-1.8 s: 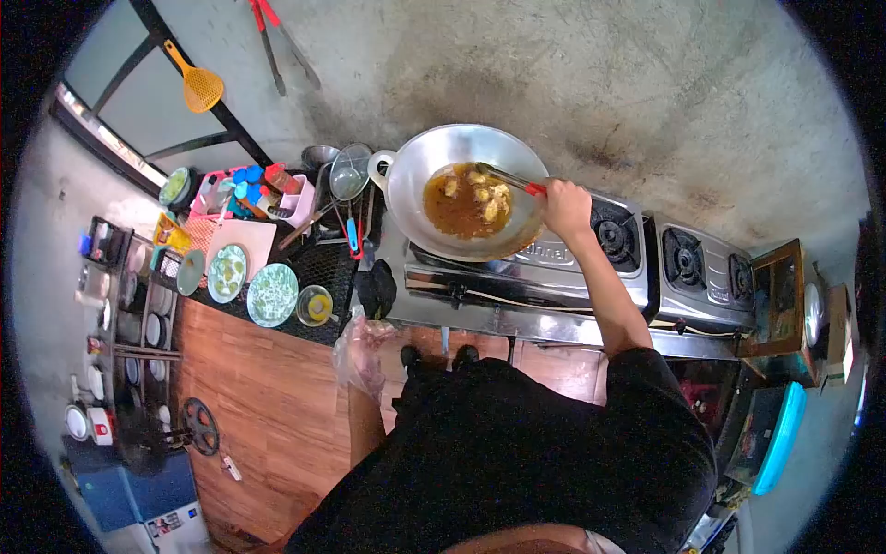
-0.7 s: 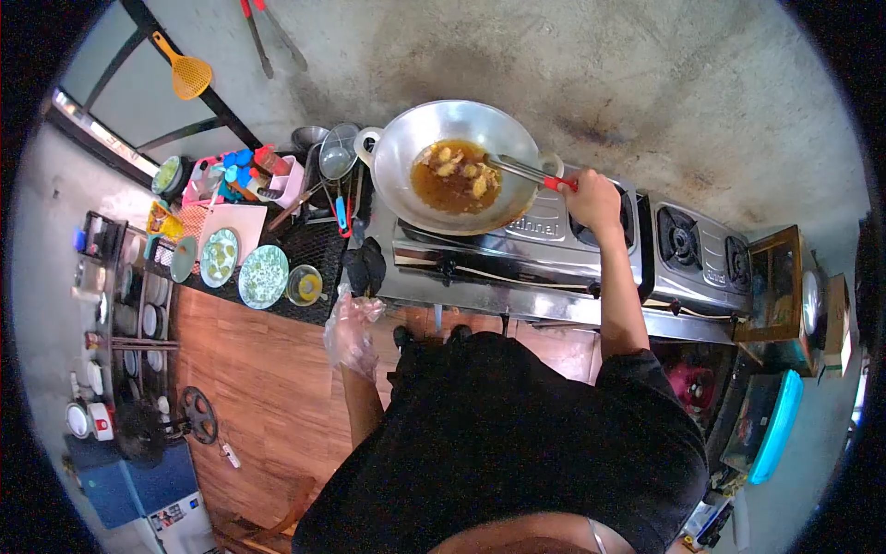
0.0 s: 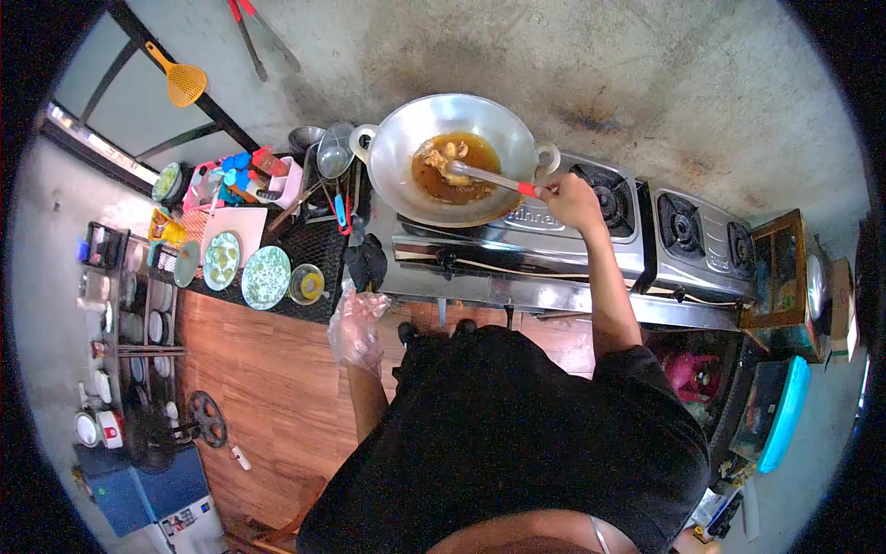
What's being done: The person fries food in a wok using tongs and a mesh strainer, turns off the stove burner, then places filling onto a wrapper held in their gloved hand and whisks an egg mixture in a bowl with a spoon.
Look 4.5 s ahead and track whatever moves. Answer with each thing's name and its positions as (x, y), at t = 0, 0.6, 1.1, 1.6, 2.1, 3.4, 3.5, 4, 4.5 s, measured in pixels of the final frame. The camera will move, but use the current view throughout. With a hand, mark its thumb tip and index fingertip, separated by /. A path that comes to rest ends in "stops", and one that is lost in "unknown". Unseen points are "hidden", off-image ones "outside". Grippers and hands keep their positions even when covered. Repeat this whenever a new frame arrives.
red-handled metal tongs: (496, 179) (493, 172) (456, 186) (311, 196) (318, 188) (335, 208) stops
left hand: (350, 293)/(358, 288) (348, 293)/(363, 298) (351, 290)/(364, 296) (261, 307)/(268, 318) (226, 280)/(233, 286) (341, 279)/(352, 288) (345, 283)/(355, 295) (351, 298)/(362, 313) (356, 293)/(366, 304)
right hand: (543, 191)/(550, 191) (532, 220)/(530, 218) (497, 239)/(498, 230) (330, 223)/(333, 205) (333, 213)/(342, 190) (287, 475)/(268, 468) (302, 489)/(281, 485) outside/(352, 553) (397, 505)/(386, 505)

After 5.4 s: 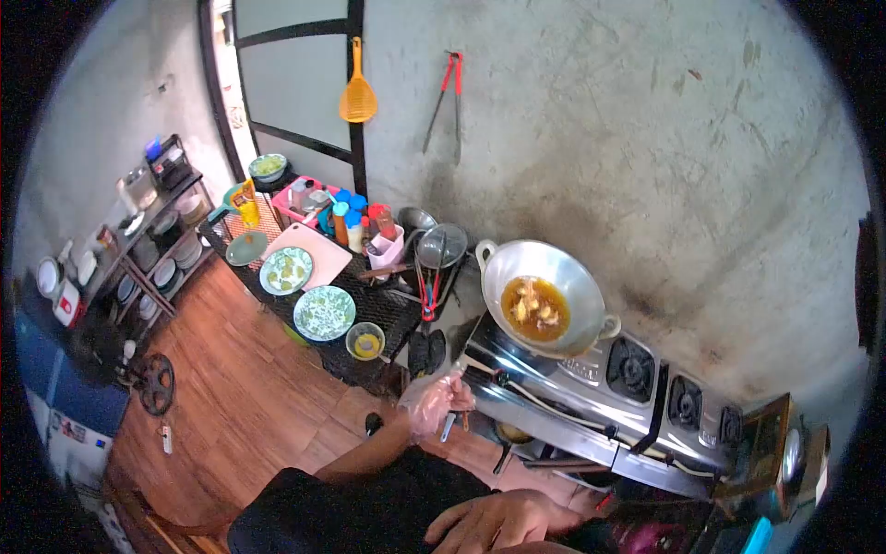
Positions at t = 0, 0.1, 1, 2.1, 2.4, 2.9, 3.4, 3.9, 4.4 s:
red-handled metal tongs: (428, 287) (428, 287) (421, 273) (558, 333) (579, 336) (585, 311) (580, 318) (583, 328) (587, 316)
left hand: (455, 369)/(456, 387) (445, 360)/(445, 379) (322, 306)/(325, 313) (389, 271)/(391, 284) (398, 280)/(412, 291) (418, 321)/(438, 323) (417, 328)/(436, 326) (416, 332)/(438, 330) (407, 338)/(429, 336)
right hand: (512, 544)/outside outside (424, 295)/(445, 279) (558, 388)/(572, 374) (595, 367)/(602, 350) (614, 341)/(611, 327) (611, 339)/(607, 322) (617, 345)/(617, 341) (626, 340)/(623, 322)

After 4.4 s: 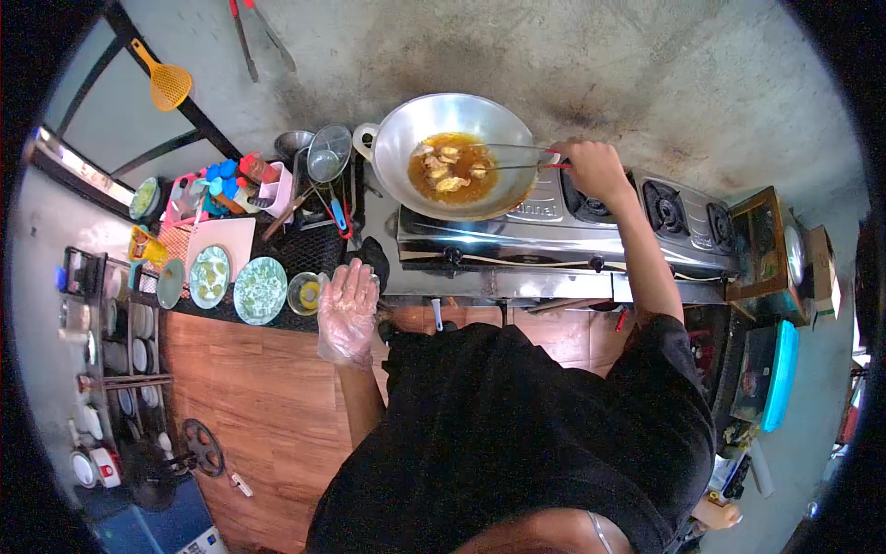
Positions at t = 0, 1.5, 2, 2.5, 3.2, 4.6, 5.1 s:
red-handled metal tongs: (512, 157) (478, 159) (473, 149) (478, 166) (478, 154) (468, 149) (464, 170)
left hand: (324, 284)/(344, 267) (321, 287)/(338, 269) (311, 296)/(327, 277) (314, 279)/(335, 265) (315, 274)/(334, 258) (273, 244)/(292, 235) (269, 234)/(286, 226)
right hand: (572, 168)/(559, 148) (526, 162)/(511, 149) (516, 157)/(513, 148) (520, 172)/(509, 158) (523, 165)/(511, 147) (509, 167)/(513, 158) (504, 184)/(508, 184)

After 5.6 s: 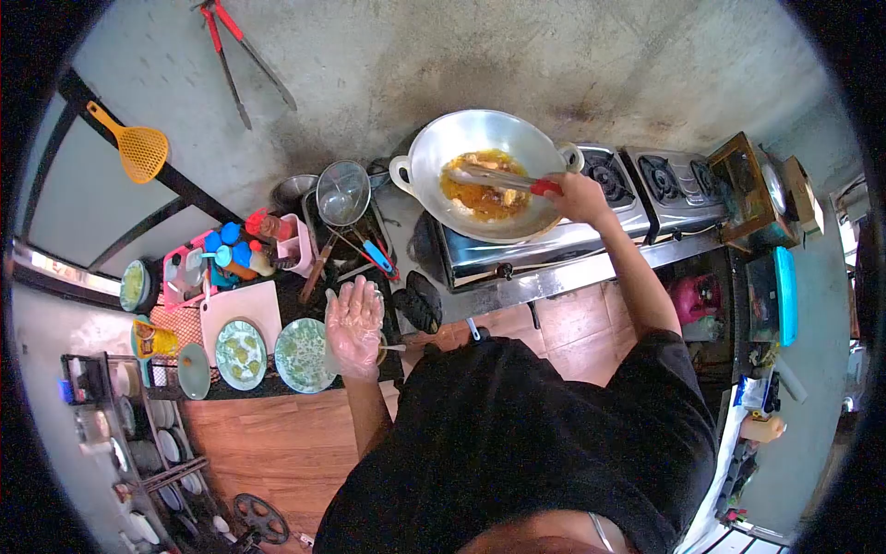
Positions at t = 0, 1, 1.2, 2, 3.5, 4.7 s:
red-handled metal tongs: (507, 180) (505, 177) (505, 182) (543, 173) (538, 175) (520, 187)
right hand: (546, 197)/(549, 184) (545, 193)/(547, 185) (547, 195)/(547, 193) (577, 189)/(579, 183) (570, 191)/(570, 185) (563, 202)/(555, 188)

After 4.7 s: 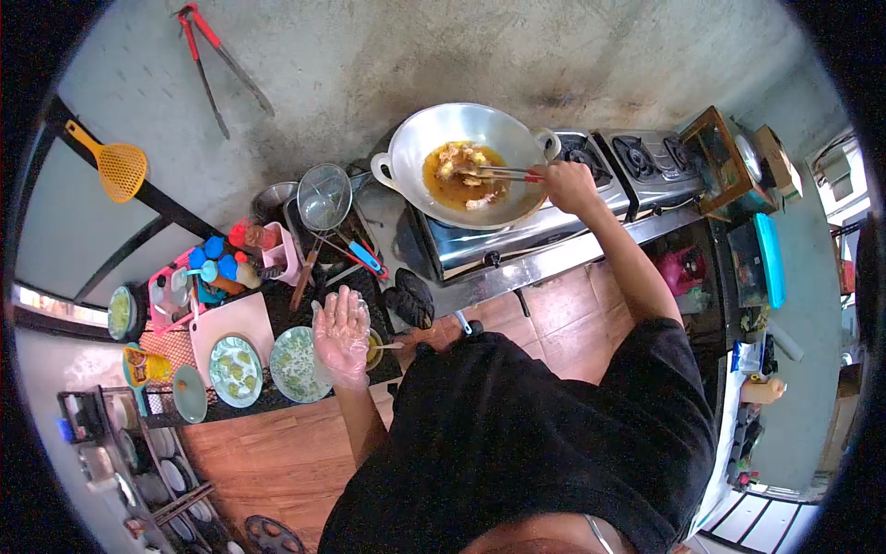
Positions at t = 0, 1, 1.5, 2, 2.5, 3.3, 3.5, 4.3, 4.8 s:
red-handled metal tongs: (501, 173) (511, 171) (510, 182) (517, 173) (500, 175) (505, 172) (498, 170) (483, 165) (496, 160)
right hand: (545, 185)/(536, 172) (554, 182)/(547, 171) (548, 192)/(537, 183) (562, 190)/(551, 175) (543, 189)/(536, 176) (541, 183)/(537, 171) (538, 184)/(533, 170) (525, 174)/(520, 163) (529, 171)/(530, 164)

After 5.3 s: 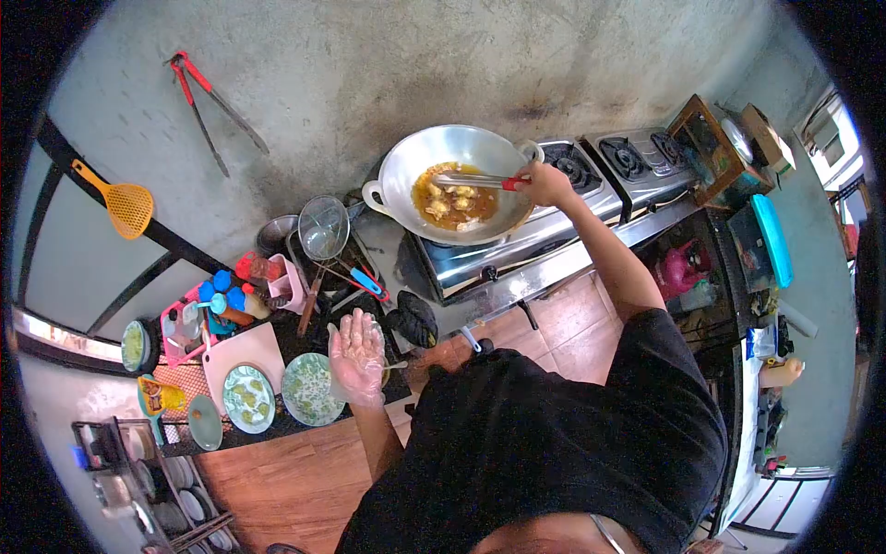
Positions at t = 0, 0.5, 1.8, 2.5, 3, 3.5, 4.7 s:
red-handled metal tongs: (480, 180) (481, 185) (473, 186) (524, 180) (520, 177) (511, 167) (493, 171)
left hand: (333, 333)/(346, 316) (334, 337)/(348, 319) (346, 336)/(359, 320) (461, 296)/(476, 294) (475, 283)/(488, 282) (483, 282)/(490, 284) (482, 284)/(494, 282)
right hand: (515, 188)/(517, 179) (515, 190)/(516, 183) (509, 192)/(514, 196) (555, 192)/(560, 190) (558, 186)/(557, 181) (549, 174)/(539, 165) (523, 158)/(525, 164)

